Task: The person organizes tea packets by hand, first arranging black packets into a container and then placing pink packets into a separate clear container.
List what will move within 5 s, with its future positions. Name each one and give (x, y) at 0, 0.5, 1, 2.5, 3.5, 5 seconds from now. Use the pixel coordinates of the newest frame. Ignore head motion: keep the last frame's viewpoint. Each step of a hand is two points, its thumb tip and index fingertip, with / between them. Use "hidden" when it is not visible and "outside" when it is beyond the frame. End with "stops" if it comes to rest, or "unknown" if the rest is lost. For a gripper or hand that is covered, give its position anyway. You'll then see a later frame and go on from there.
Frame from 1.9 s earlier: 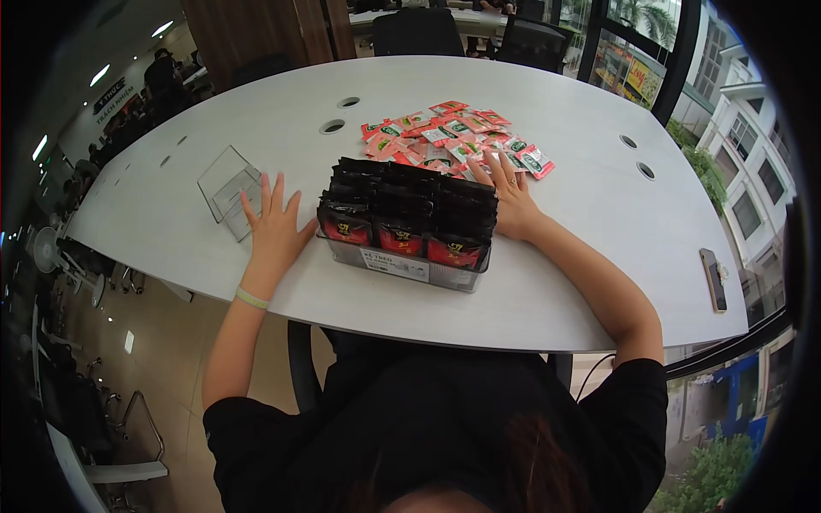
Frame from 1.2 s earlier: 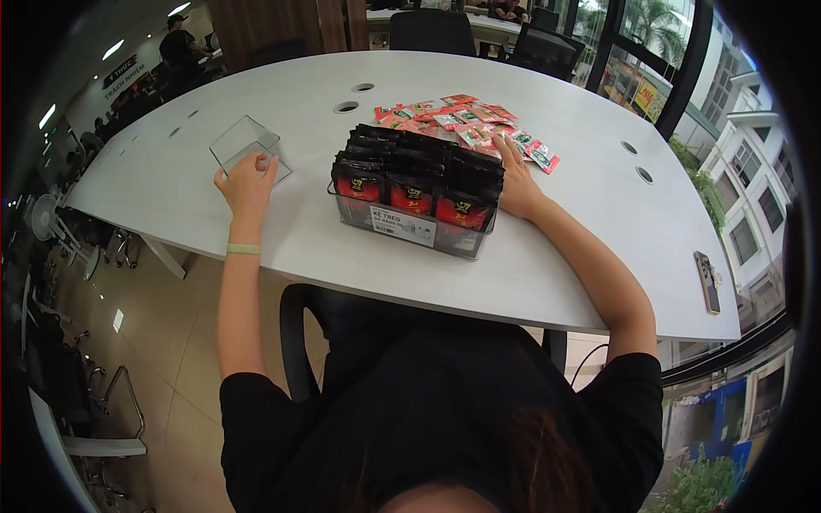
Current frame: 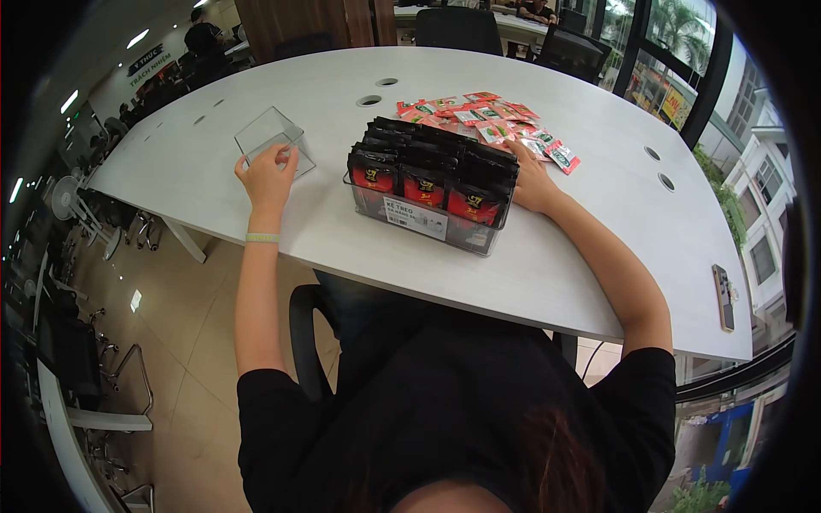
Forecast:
clear bin of black packets: (431, 186) (431, 186) (431, 186) (450, 194) (438, 238) (426, 237)
clear plastic container: (275, 144) (279, 144) (291, 148) (295, 166) stops
left hand: (295, 151)/(288, 151) (295, 153)/(291, 155) (298, 160)/(294, 158) (309, 212)/(311, 189) (320, 217)/(317, 186) (361, 261)/(344, 179)
right hand: (496, 189)/(493, 147) (496, 190)/(490, 147) (493, 189)/(491, 150) (484, 258)/(522, 170) (477, 320)/(521, 237) (522, 94)/(510, 73)

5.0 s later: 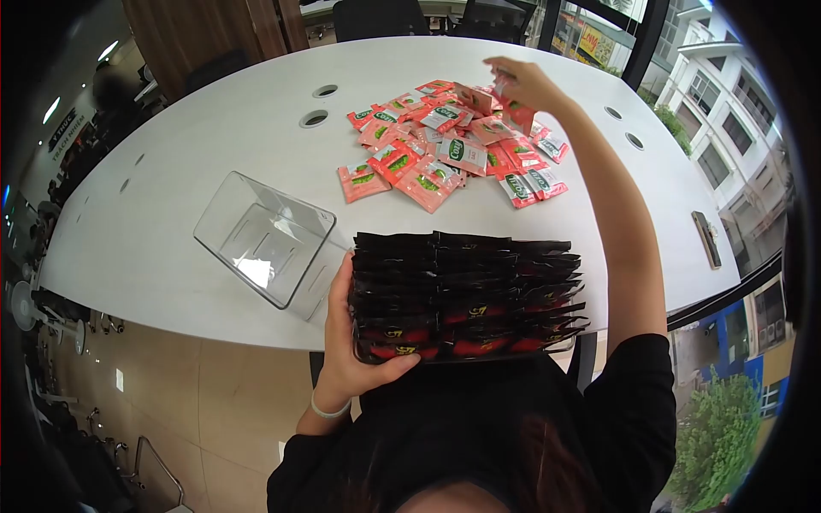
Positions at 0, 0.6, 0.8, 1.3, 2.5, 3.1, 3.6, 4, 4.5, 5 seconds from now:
clear bin of black packets: (464, 295) (463, 297) (463, 295) (515, 281) (661, 199) stops
clear plastic container: (272, 244) (272, 244) (272, 244) (272, 244) (315, 263) (379, 243) (387, 261) (488, 251) stops
red Cozy tea packet: hidden hidden hidden (490, 163) (490, 163) (490, 163) (490, 163) (490, 163) (491, 160) (509, 131)
red Cozy tea packet: hidden hidden hidden hidden hidden (521, 180) (522, 174) (522, 168) (521, 159) (521, 159)
left hand: (415, 358)/(347, 252) (417, 357)/(348, 253) (415, 356)/(346, 255) (474, 353)/(398, 252) (384, 315)/(374, 293) (324, 266)/(302, 225) (299, 229)/(313, 209) (423, 213)/(440, 191) (428, 196)/(454, 191) (422, 192)/(452, 202)
right hand: (502, 85)/(484, 62) (456, 135)/(438, 100) (477, 116)/(464, 90) (586, 332)/(579, 206) (665, 219)/(709, 218) (526, 293)/(509, 218) (498, 225)/(491, 180) (506, 181)/(509, 161) (495, 174)/(488, 143) (513, 142)/(511, 131)

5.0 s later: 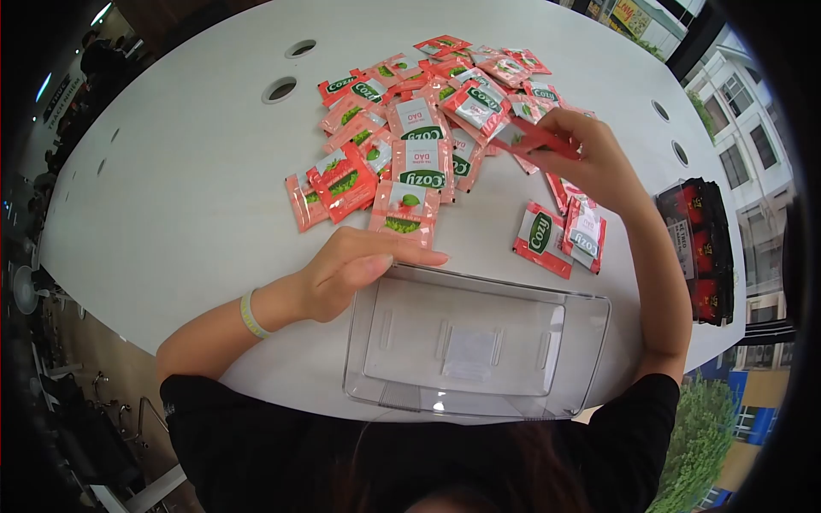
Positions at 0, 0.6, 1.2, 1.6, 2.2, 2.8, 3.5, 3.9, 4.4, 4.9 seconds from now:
clear plastic container: (475, 344) (509, 337) (499, 341) (506, 332) (513, 334) (509, 328) (503, 326) (499, 322) (488, 310) (470, 307)
red Cozy tea packet: (536, 140) (493, 271) (448, 267) (452, 272) (454, 276) (455, 267) hidden hidden hidden hidden
red Cozy tea packet: (561, 190) (561, 190) (561, 190) (561, 190) (573, 183) (534, 292) (409, 257) (387, 251) (404, 246) (391, 243)
red Cozy tea packet: (343, 181) (343, 181) (343, 181) (343, 181) (343, 181) (343, 181) (343, 181) (343, 181) (343, 181) (357, 145)
left hand: (381, 263)/(432, 260) (425, 254)/(470, 254) (429, 280)/(480, 251) (422, 278)/(482, 252) (422, 280)/(478, 249) (421, 262)/(482, 229) (427, 291)/(462, 268) (424, 295)/(479, 258) (426, 287)/(481, 248) (403, 284)/(459, 247)
right hand: (540, 160)/(540, 141) (509, 287)/(506, 266) (470, 282)/(508, 249) (564, 205)/(565, 179) (565, 193)/(572, 153) (554, 303)/(524, 234) (446, 247)/(429, 208) (417, 275)/(426, 204) (415, 148)/(404, 126) (384, 185)/(351, 159)

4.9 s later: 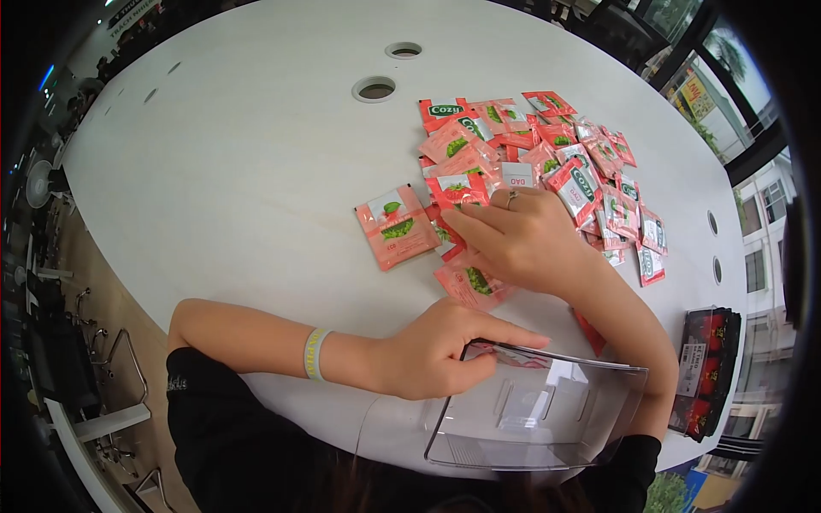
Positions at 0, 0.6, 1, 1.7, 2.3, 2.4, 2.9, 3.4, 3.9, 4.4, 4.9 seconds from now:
clear plastic container: (532, 405) (559, 328) (555, 331) (553, 329) (552, 329) (552, 329) (552, 329) (552, 330) (551, 334) (552, 336) (558, 336)
red Cozy tea packet: (511, 355) (521, 270) hidden hidden hidden hidden hidden hidden hidden hidden hidden
red Cozy tea packet: (459, 195) (614, 270) (525, 280) (515, 298) (520, 283) (518, 282) (582, 295) (564, 318) (502, 277) (497, 281) (500, 285)
left hand: (474, 362)/(536, 344) (492, 274)/(539, 253) (492, 277)/(538, 251) (491, 261)/(538, 254) (497, 279)/(540, 247) (493, 278)/(539, 249) (489, 270)/(541, 252) (489, 271)/(541, 254) (494, 287)/(534, 252) (485, 270)/(531, 252) (482, 272)/(533, 256)
right hand: (474, 248)/(454, 212) (628, 275)/(634, 251) (548, 297)/(566, 285) (547, 305)/(556, 303) (555, 290)/(562, 281) (553, 290)/(559, 277) (600, 329)/(578, 320) (584, 331)/(606, 321) (514, 283)/(531, 240) (503, 285)/(545, 243) (654, 188)/(637, 205)

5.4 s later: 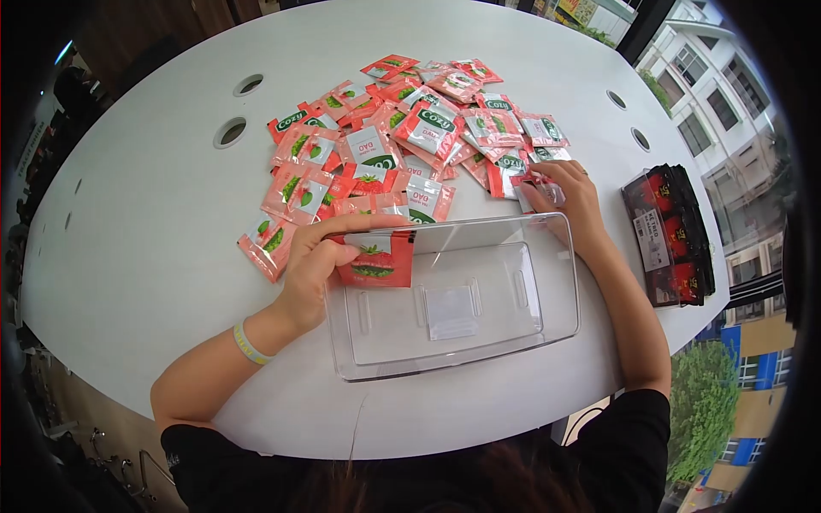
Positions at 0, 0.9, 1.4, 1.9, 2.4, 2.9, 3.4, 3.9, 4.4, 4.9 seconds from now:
clear plastic container: (452, 295) (459, 311) (461, 313) (462, 313) (464, 310) (464, 312) (455, 318) (458, 315) (461, 313) (466, 311)
red Cozy tea packet: (375, 259) (396, 270) hidden hidden hidden hidden hidden hidden hidden hidden
red Cozy tea packet: (539, 191) (475, 284) (401, 268) (404, 272) (400, 275) (397, 276) hidden hidden hidden hidden
red Cozy tea packet: (552, 154) (552, 154) (552, 154) (552, 154) (547, 174) (569, 180) (402, 294) (405, 283) (413, 294) (396, 282)
left hand: (342, 254)/(397, 224) (369, 259)/(418, 226) (372, 278)/(411, 226) (370, 285)/(416, 233) (371, 284)/(418, 231) (370, 283)/(417, 230) (374, 288)/(420, 230) (378, 287)/(406, 237) (377, 282)/(408, 233) (377, 285)/(406, 228)
right hand: (531, 185)/(537, 168) (495, 297)/(487, 276) (413, 279)/(404, 236) (566, 173)/(565, 154) (532, 192)/(543, 154) (578, 191)/(569, 164) (444, 306)/(443, 288) (416, 287)/(396, 242) (413, 302)/(397, 248) (417, 270)/(400, 236)

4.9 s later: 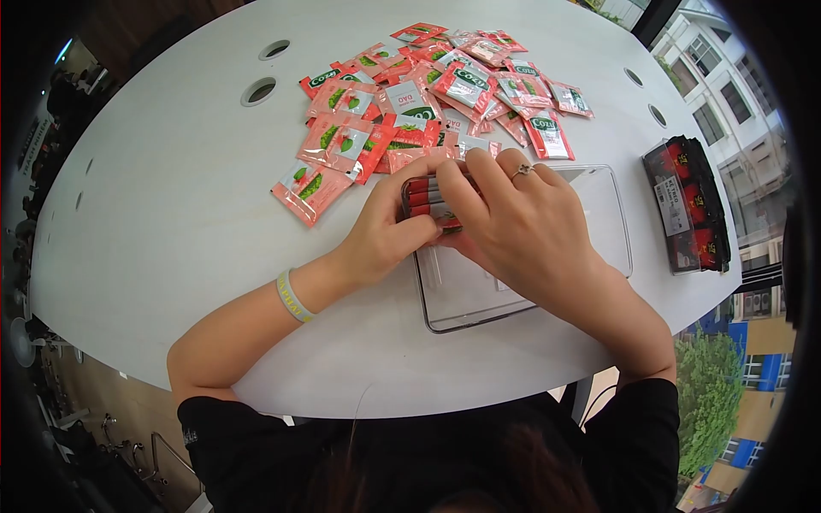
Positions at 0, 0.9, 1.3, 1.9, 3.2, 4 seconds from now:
red Cozy tea packet: (445, 221) (463, 222) (460, 222) hidden hidden hidden
red Cozy tea packet: (548, 135) (548, 130) (578, 97) (472, 222) (454, 228) (457, 230)
red Cozy tea packet: (373, 150) (373, 150) (373, 150) (373, 150) (375, 145) (383, 108)
left hand: (430, 220)/(456, 167) (431, 224)/(466, 167) (430, 225)/(464, 169) (430, 227)/(467, 166) (377, 150)/(357, 137) (313, 90)/(357, 69)
right hand: (468, 208)/(456, 168) (539, 137)/(549, 108) (594, 111)/(581, 80) (506, 224)/(508, 201) (464, 229)/(483, 127) (495, 192)/(499, 107)

